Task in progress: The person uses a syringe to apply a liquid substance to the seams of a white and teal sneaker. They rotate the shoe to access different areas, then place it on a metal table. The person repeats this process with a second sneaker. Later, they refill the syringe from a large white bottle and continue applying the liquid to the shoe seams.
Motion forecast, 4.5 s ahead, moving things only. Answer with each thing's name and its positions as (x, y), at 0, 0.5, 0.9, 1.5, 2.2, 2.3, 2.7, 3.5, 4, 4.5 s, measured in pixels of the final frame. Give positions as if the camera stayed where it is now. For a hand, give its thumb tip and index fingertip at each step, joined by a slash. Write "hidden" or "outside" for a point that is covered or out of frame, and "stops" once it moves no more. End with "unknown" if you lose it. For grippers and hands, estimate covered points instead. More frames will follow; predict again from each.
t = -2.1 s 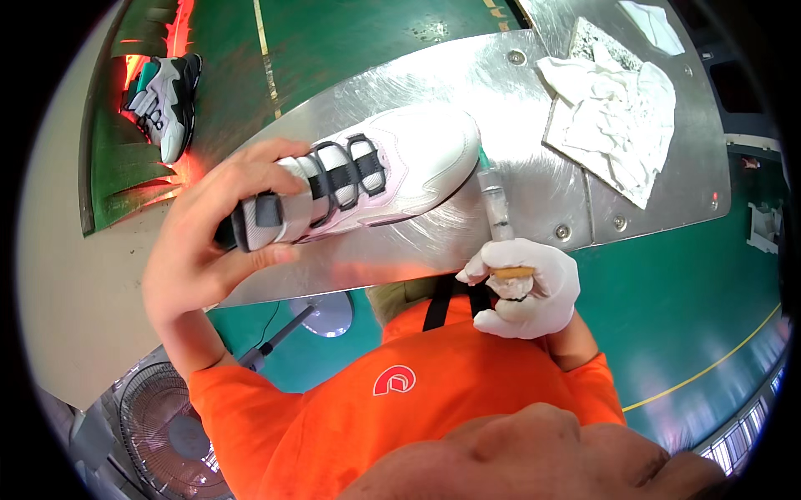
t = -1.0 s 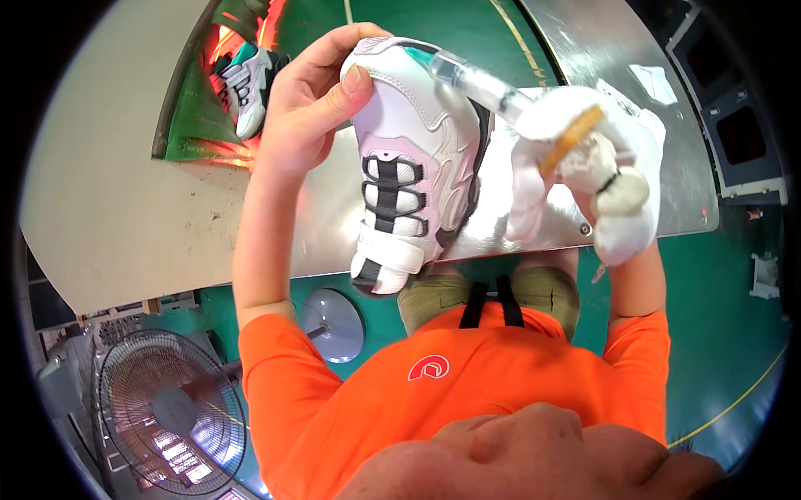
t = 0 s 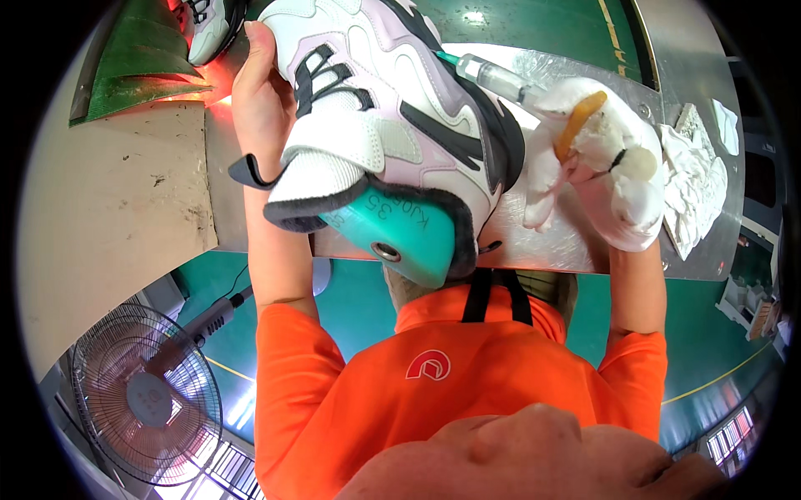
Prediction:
syringe with teal tip: (503, 82) (525, 102) (526, 104) (601, 49) (590, 18) (562, 8) (498, 9) (496, 14) outside hidden
white and lilac sneaker: (388, 131) (386, 129) (391, 120) (393, 101) (392, 102) (392, 103) (398, 108) (401, 106) (397, 104) (405, 45)
left hand: (250, 26)/(309, 13) (258, 22)/(305, 14) (259, 21)/(312, 10) (269, 23)/(315, 13) (255, 24)/(303, 8) (256, 25)/(301, 9) (255, 28)/(297, 16) (257, 27)/(301, 13) (259, 26)/(298, 8) (300, 41)/(320, 39)
right hand: (593, 181)/(528, 105) (637, 206)/(541, 117) (655, 203)/(549, 117) (649, 112)/(622, 72) (549, 78)/(568, 34) (525, 69)/(541, 23) (465, 62)/(489, 22) (473, 70)/(483, 27) (554, 54)/(576, 15) (470, 478)/outside

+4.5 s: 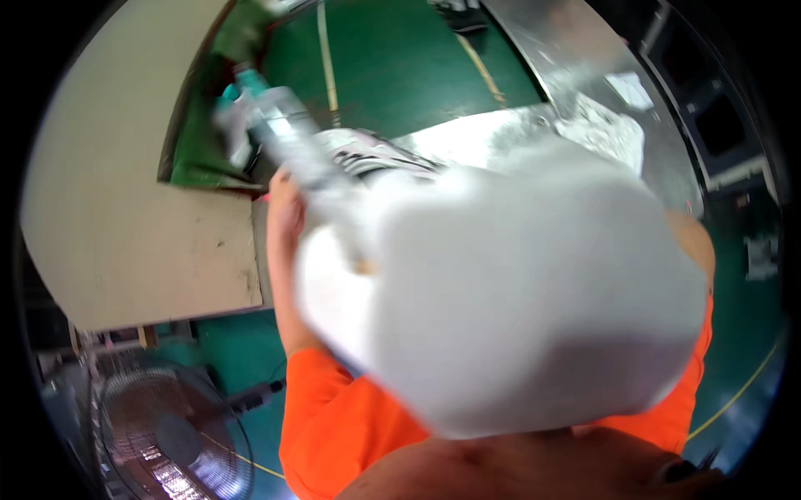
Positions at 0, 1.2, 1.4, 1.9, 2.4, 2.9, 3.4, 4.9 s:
syringe with teal tip: (304, 152) (572, 162) (572, 167) (578, 151) (580, 167) (438, 168) (432, 166) (523, 173)
white and lilac sneaker: (369, 152) (261, 122) stops
white and lilac sneaker: (461, 14) (461, 14) (451, 10) (459, 92) (435, 215) (418, 211) (420, 212) (429, 211)
left hand: (306, 160)/(318, 159) outside outside (415, 138)/(440, 109) (405, 271)/(417, 261) (405, 257)/(415, 250) (411, 254)/(418, 247) (402, 257)/(409, 244)
right hand: (389, 288)/(363, 275) (545, 212)/(562, 181) (545, 216)/(561, 186) (556, 197)/(571, 165) (581, 205)/(578, 181) (505, 162)/(467, 164) (487, 163)/(459, 168) (613, 176)/(573, 166)

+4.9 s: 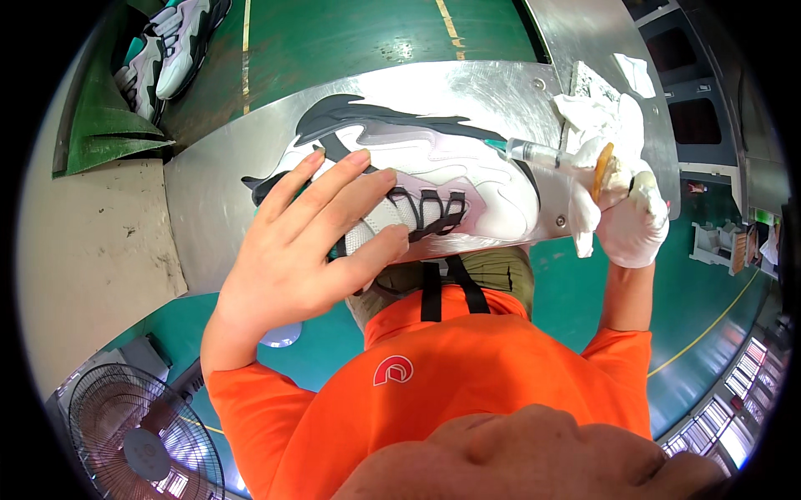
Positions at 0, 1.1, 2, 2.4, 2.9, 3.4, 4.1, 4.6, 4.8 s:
syringe with teal tip: (542, 155) (570, 192) (579, 217) (572, 223) (550, 206) (520, 203) (613, 186) (422, 87) (423, 88)
white and lilac sneaker: (400, 175) (412, 196) (425, 197) (424, 195) (444, 166) (477, 141) (458, 167) (315, 146) (313, 144)
left hand: (366, 245)/(380, 232) (396, 293)/(422, 268) (408, 288)/(428, 274) (394, 286)/(423, 265) (371, 243)/(403, 169) (435, 162)/(426, 85) (523, 82)/(509, 29) (181, 57)/(224, 13) (191, 52)/(222, 15)
right hand: (653, 202)/(607, 168) (639, 242)/(578, 201) (638, 275)/(582, 225) (587, 283)/(574, 237) (535, 298)/(549, 237) (501, 293)/(517, 237) (606, 348)/(631, 263) (494, 238)/(453, 133) (501, 216)/(456, 125)

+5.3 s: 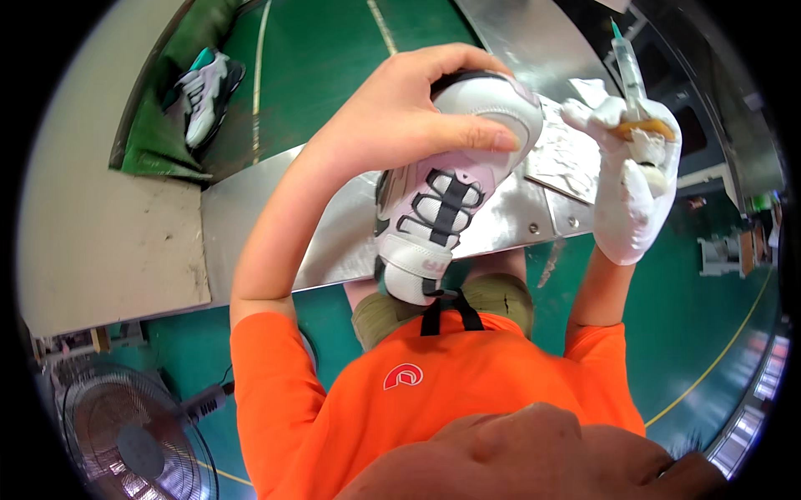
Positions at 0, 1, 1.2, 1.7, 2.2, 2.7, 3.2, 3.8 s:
syringe with teal tip: (631, 77) (583, 149) (559, 165) (553, 170) (554, 160) (561, 161) (488, 167) (410, 171)
white and lilac sneaker: (451, 187) (337, 76) (253, 74) (225, 105) stops
white and lilac sneaker: hidden (445, 13) (445, 13) (445, 13) (448, 15) (387, 219) (375, 213) (358, 207)
left hand: (504, 142)/(501, 84) (266, 40)/(262, 33) (203, 92)/(200, 96) (324, 22)/(299, 22) (452, 13)/outside (380, 277)/(377, 280) (378, 264)/(389, 256) (377, 259)/(386, 254)
right hand: (616, 159)/(636, 102) (547, 196)/(574, 164) (527, 205)/(549, 178) (515, 210)/(542, 180) (517, 205)/(540, 177) (541, 199)/(557, 168) (538, 191)/(504, 173) (500, 172)/(442, 177)

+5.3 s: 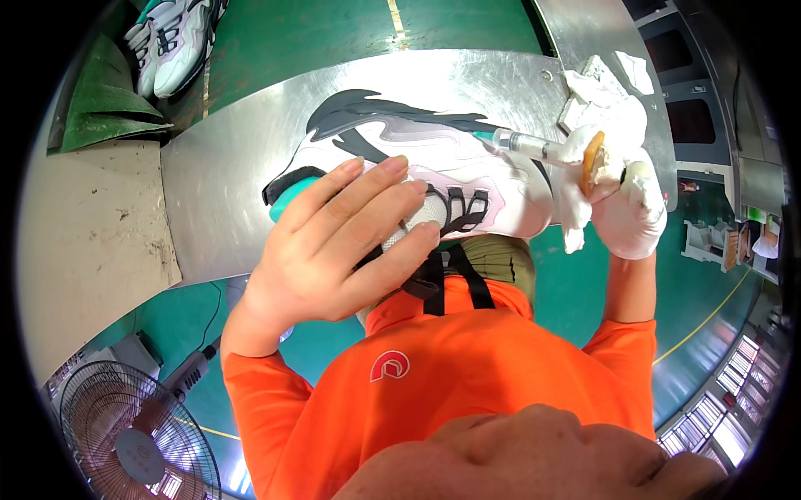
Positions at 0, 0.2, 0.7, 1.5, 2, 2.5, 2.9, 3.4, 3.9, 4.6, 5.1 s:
syringe with teal tip: (531, 146) (545, 151) (571, 171) (573, 199) (582, 206) (593, 205) (567, 235) (518, 249) (512, 216) (573, 116) (511, 54)
white and lilac sneaker: (411, 169) (415, 170) (424, 172) (403, 199) (408, 189) (410, 181) (430, 187) (424, 181) (379, 153) (365, 139) (355, 106)
left hand: (402, 241)/(416, 227) (399, 234)/(414, 219) (417, 232)/(421, 184) (420, 276)/(419, 258) (424, 269)/(421, 252) (433, 262)/(421, 241) (412, 262)/(430, 220) (412, 250)/(410, 149) (502, 157)/(491, 128) (338, 3)/outside outside
right hand: (639, 188)/(603, 172) (645, 199)/(615, 168) (657, 215)/(600, 185) (638, 249)/(577, 209) (641, 263)/(583, 216) (646, 273)/(584, 219) (557, 318)/(563, 259) (490, 332)/(506, 290) (488, 288)/(500, 241) (549, 282)/(545, 173) (546, 212)/(527, 111)

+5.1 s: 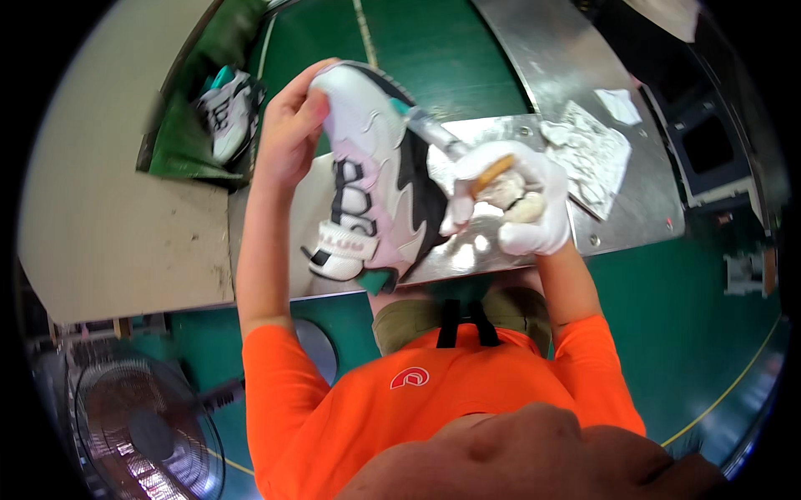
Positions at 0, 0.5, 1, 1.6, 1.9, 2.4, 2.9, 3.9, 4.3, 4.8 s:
syringe with teal tip: (438, 135) (450, 143) (549, 27) (620, 128) (578, 188) (529, 186) (550, 193) (594, 194) (597, 186) (601, 181)
white and lilac sneaker: (373, 181) (378, 181) (421, 178) (497, 199) (421, 241) (421, 231) (422, 228) (389, 226) (389, 214) (392, 215)
left hand: (318, 94)/(336, 67) (318, 90)/(345, 70) (431, 88)/(434, 50) (436, 264)/(437, 233) (395, 297)/(414, 294) (387, 296)/(413, 292) (398, 296)/(418, 285) (395, 277)/(415, 277) (417, 288)/(422, 278) (395, 272)/(414, 267)
right hand: (484, 238)/(458, 170) (509, 232)/(472, 163) (507, 121)/(542, 53) (582, 183)/(620, 147) (542, 240)/(573, 204) (500, 249)/(520, 210) (518, 252)/(538, 224) (576, 208)/(596, 186) (578, 204)/(599, 186) (572, 207)/(593, 187)

